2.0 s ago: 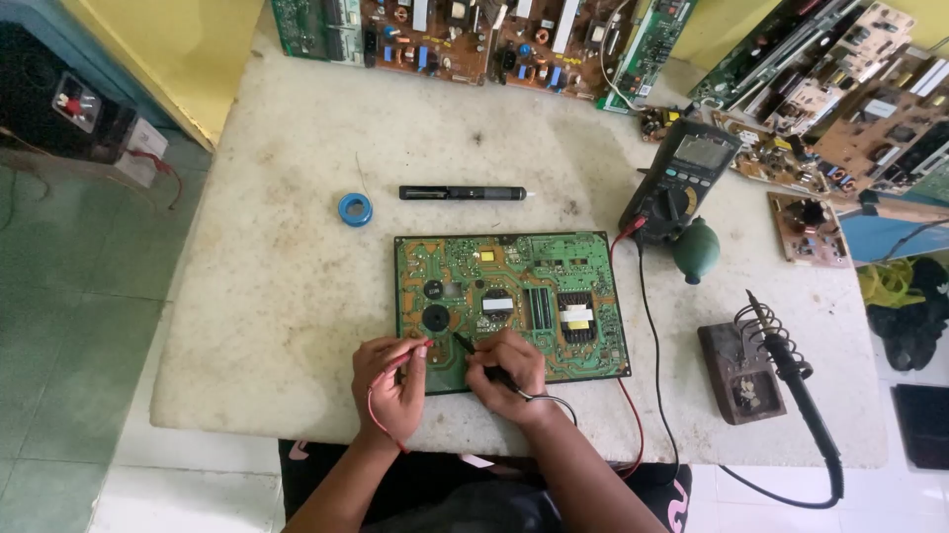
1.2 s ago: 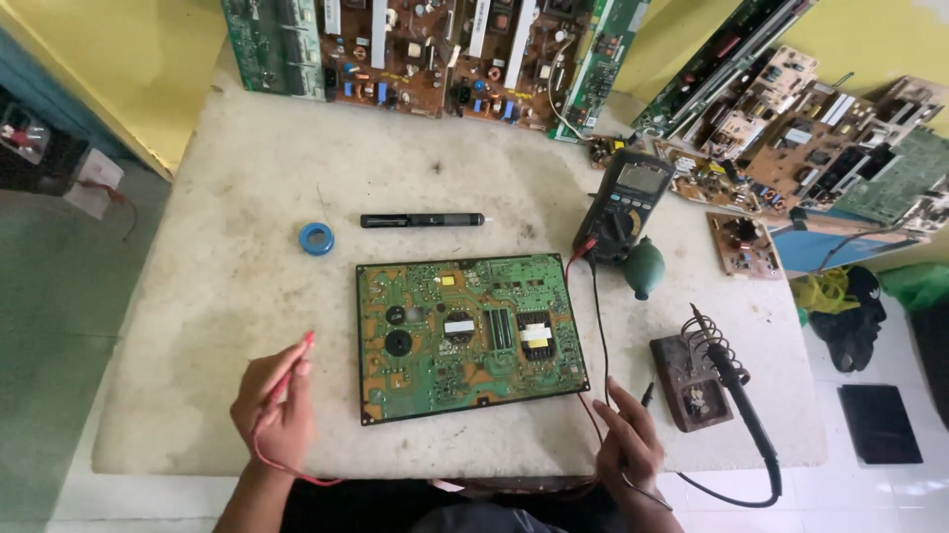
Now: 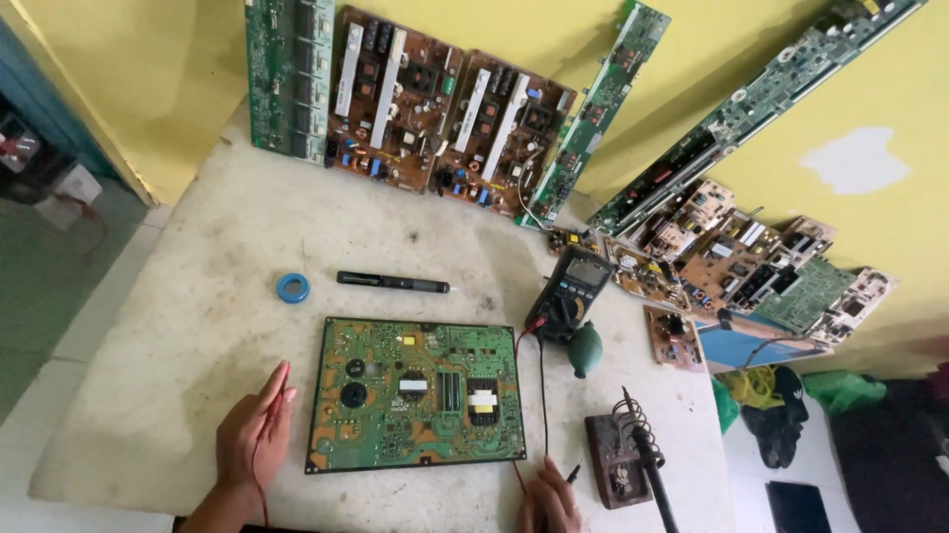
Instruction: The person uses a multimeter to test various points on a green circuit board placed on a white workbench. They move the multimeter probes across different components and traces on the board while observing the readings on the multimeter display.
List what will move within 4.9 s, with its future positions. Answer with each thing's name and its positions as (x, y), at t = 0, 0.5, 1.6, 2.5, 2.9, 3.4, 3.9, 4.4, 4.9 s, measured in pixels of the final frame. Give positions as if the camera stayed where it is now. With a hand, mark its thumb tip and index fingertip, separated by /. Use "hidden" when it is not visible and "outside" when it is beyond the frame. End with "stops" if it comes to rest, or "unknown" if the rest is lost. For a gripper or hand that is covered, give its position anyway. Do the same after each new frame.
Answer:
red multimeter probe: (279, 400) (274, 403) (268, 403) (268, 408) (327, 400) (354, 386) (341, 375) stops
black multimeter probe: (572, 475) (573, 479) (489, 469) (473, 483) (458, 406) (427, 373) (421, 386) stops
left hand: (290, 398)/(285, 368) (287, 393)/(286, 368) (280, 399)/(284, 383) (289, 394)/(292, 378) (347, 398)/(350, 380) (376, 384)/(377, 374) (362, 370)/(363, 363) (349, 373)/(345, 362) (348, 373)/(346, 362)
right hand: (530, 489)/(528, 487) (532, 496)/(529, 492) outside/(442, 515) (483, 500)/(466, 497) (465, 428)/(463, 426) (425, 379)/(433, 383) (415, 390)/(427, 393) (412, 389)/(420, 391) (411, 389)/(419, 391)

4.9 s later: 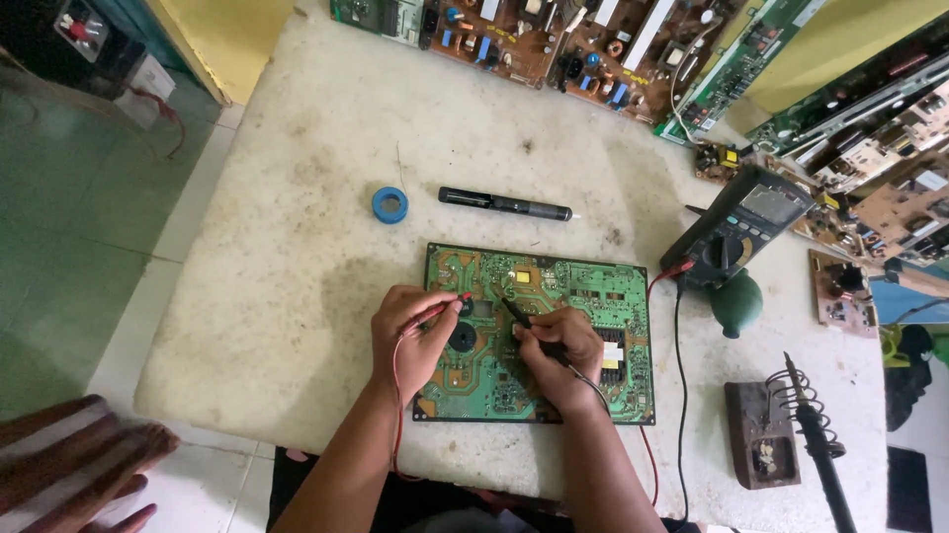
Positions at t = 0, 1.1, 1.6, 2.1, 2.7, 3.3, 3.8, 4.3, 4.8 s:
red multimeter probe: (437, 308) (438, 308) (452, 320) (459, 326) (458, 325) (443, 309) (439, 308) (453, 317) (466, 326)
left hand: (454, 307)/(452, 294) (457, 307)/(454, 295) (473, 310)/(475, 306) (478, 315)/(476, 307) (475, 313)/(473, 306) (461, 306)/(459, 297) (458, 305)/(454, 294) (472, 314)/(474, 303) (479, 317)/(479, 310)

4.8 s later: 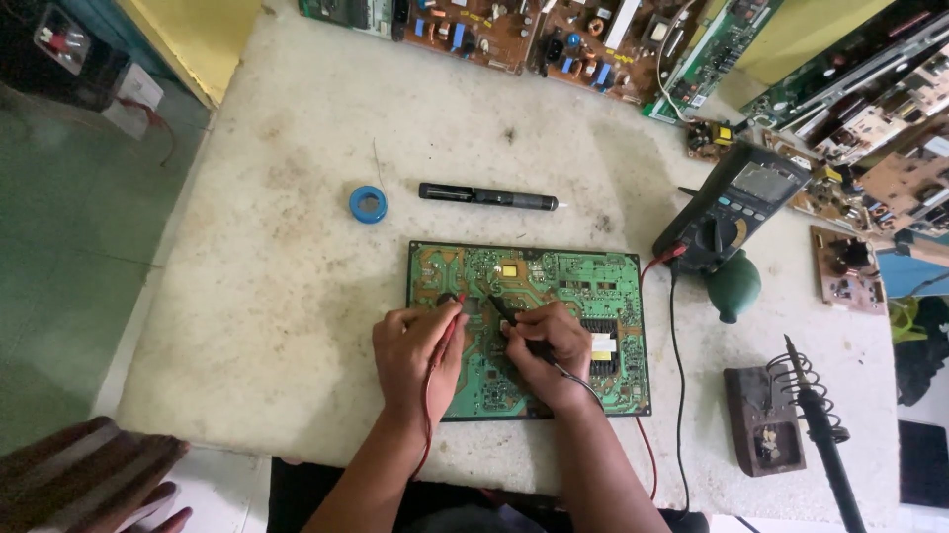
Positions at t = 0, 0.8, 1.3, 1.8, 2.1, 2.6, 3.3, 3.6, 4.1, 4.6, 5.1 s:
red multimeter probe: (449, 326) (448, 326) (425, 251) (422, 255) (422, 262) stops
left hand: (463, 315)/(462, 308) (467, 311)/(464, 306) (443, 250)/(442, 240) (435, 272)/(438, 257) (433, 280)/(437, 266) stops

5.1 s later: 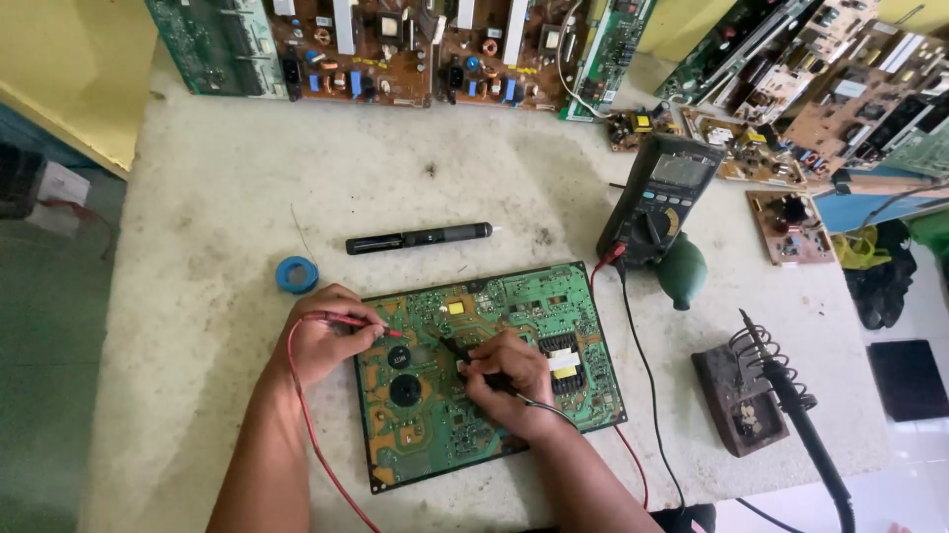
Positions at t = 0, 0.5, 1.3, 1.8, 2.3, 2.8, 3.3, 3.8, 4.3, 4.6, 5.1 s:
black multimeter probe: (470, 360) (471, 358) (483, 352) (476, 337) (469, 337) stops
left hand: (379, 336)/(381, 322) (380, 335)/(381, 322) (383, 331)/(382, 322) (379, 332)/(381, 319) (377, 333)/(379, 319) (379, 334)/(381, 318) (379, 333)/(381, 317) (371, 315)/(369, 301) (377, 310)/(375, 296) stops
right hand: (467, 369)/(471, 373) (466, 367)/(473, 372) (483, 362)/(495, 362) (472, 343)/(482, 345) (466, 345)/(472, 346) stops

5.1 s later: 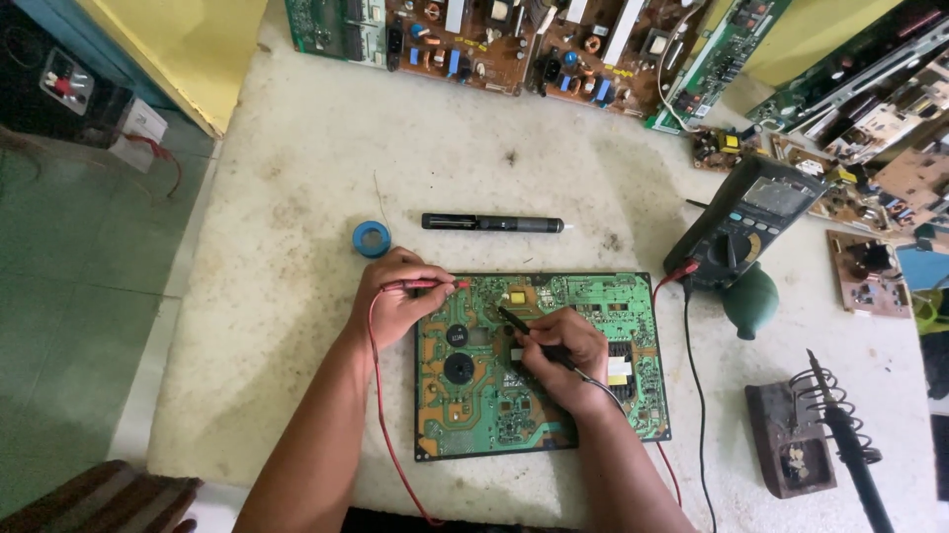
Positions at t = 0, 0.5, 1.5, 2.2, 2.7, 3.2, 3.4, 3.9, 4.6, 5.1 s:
red multimeter probe: (433, 283) (433, 282) (432, 282) (433, 283) (415, 291) (344, 399) (350, 392) (361, 386) (373, 391) (377, 394)
black multimeter probe: (529, 332) (528, 331) (529, 332) (528, 332) (588, 348) (720, 437) (721, 436) (717, 433) (724, 444) (723, 445)
left hand: (449, 292)/(449, 279) (447, 290)/(449, 277) (447, 289)/(448, 278) (447, 291)/(448, 279) (432, 298)/(431, 284) (359, 401)/(364, 399) (368, 395)/(370, 394) (377, 385)/(378, 389) (398, 386)/(393, 392) (413, 385)/(406, 387)
right hand: (525, 338)/(530, 339) (524, 339)/(529, 340) (524, 338)/(529, 341) (524, 338)/(530, 340) (593, 354)/(599, 356) (711, 438)/(710, 431) (716, 436)/(714, 441) (702, 428)/(705, 434) (675, 456)/(710, 443) outside/(724, 502)

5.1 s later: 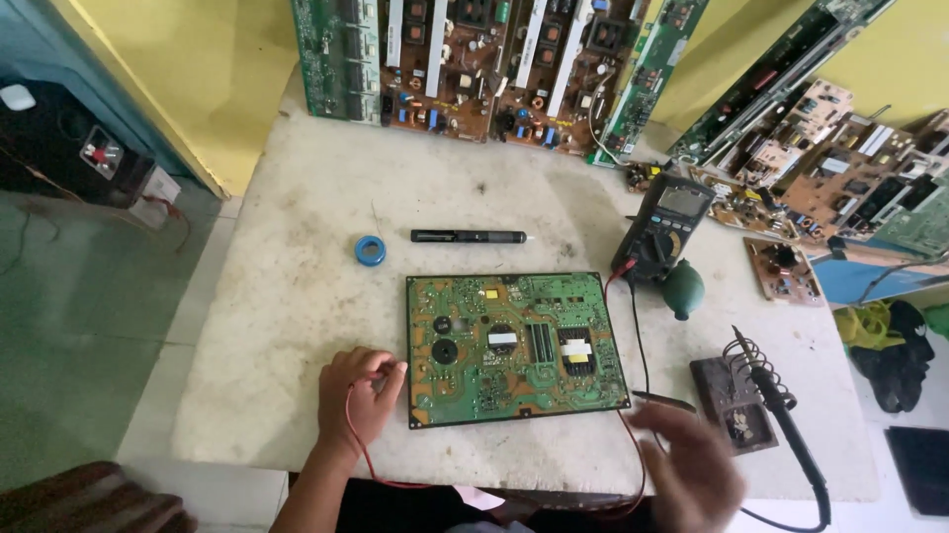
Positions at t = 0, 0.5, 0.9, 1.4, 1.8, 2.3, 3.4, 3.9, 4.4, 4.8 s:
red multimeter probe: (372, 376) (377, 377) (376, 380) (373, 383) (373, 382) (377, 378) (395, 372) (408, 371) (391, 376) (385, 383)
dark digital multimeter: (661, 228) (660, 230) (666, 208) (661, 193) (663, 190) (665, 188) (659, 191) stops
green circuit board with black edge: (513, 346) (513, 346) (513, 346) (513, 346) (513, 346) (513, 346) (522, 343) (530, 339) (530, 328) (531, 318)
left hand: (403, 366)/(397, 371) (399, 366)/(394, 371) (401, 368)/(394, 373) (398, 369)/(394, 372) (399, 369)/(394, 372) (410, 375)/(397, 375) (432, 376)/(410, 361) (433, 370)/(424, 356) (400, 383)/(410, 363) (390, 388)/(403, 373)
right hand: (638, 436)/(647, 411) (637, 210)/(730, 191) (640, 184)/(712, 173) (643, 171)/(722, 162) (643, 172)/(728, 157) (641, 179)/(728, 148) (632, 185)/(708, 149) (650, 191)/(712, 179) (523, 405)/(517, 373) (519, 390)/(515, 357)

